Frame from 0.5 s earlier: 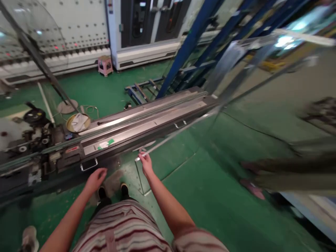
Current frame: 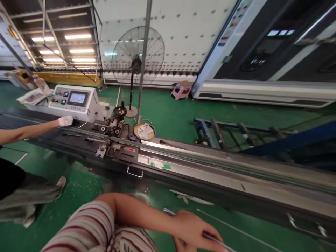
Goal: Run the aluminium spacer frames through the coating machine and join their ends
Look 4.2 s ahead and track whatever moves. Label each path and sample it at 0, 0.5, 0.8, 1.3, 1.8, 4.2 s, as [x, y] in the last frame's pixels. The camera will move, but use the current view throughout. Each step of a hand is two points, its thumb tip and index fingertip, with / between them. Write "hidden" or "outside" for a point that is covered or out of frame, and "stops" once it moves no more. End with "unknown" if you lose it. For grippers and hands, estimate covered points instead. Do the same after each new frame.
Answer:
aluminium spacer frame: [224, 171] [135, 115] [103, 112] [137, 118] [172, 115] [190, 126]

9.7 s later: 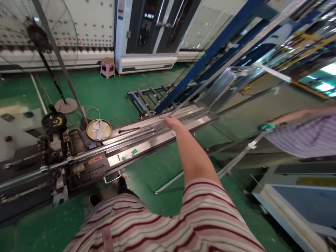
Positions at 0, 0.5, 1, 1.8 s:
aluminium spacer frame: [194, 94] [149, 115] [104, 127] [31, 142]
right hand: [164, 115]/[165, 123] [131, 133]/[130, 136] [93, 151]/[91, 155] [16, 179]/[13, 184]

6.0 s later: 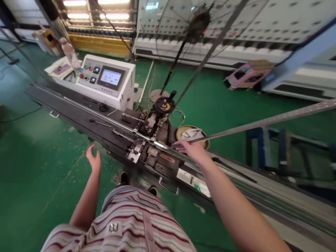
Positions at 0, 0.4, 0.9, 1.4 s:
aluminium spacer frame: [220, 134] [165, 106] [165, 108] [219, 157]
left hand: [98, 151]/[94, 146] [87, 147]/[85, 142] [99, 121]/[93, 116] [144, 132]/[122, 122]
right hand: [180, 142]/[174, 143] [138, 126]/[135, 128] [140, 117]/[136, 119] [308, 158]/[286, 138]

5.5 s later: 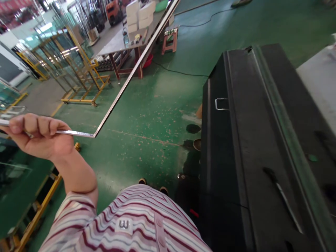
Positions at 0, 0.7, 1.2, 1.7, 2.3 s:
aluminium spacer frame: hidden hidden [113, 104] [104, 111] [122, 111]

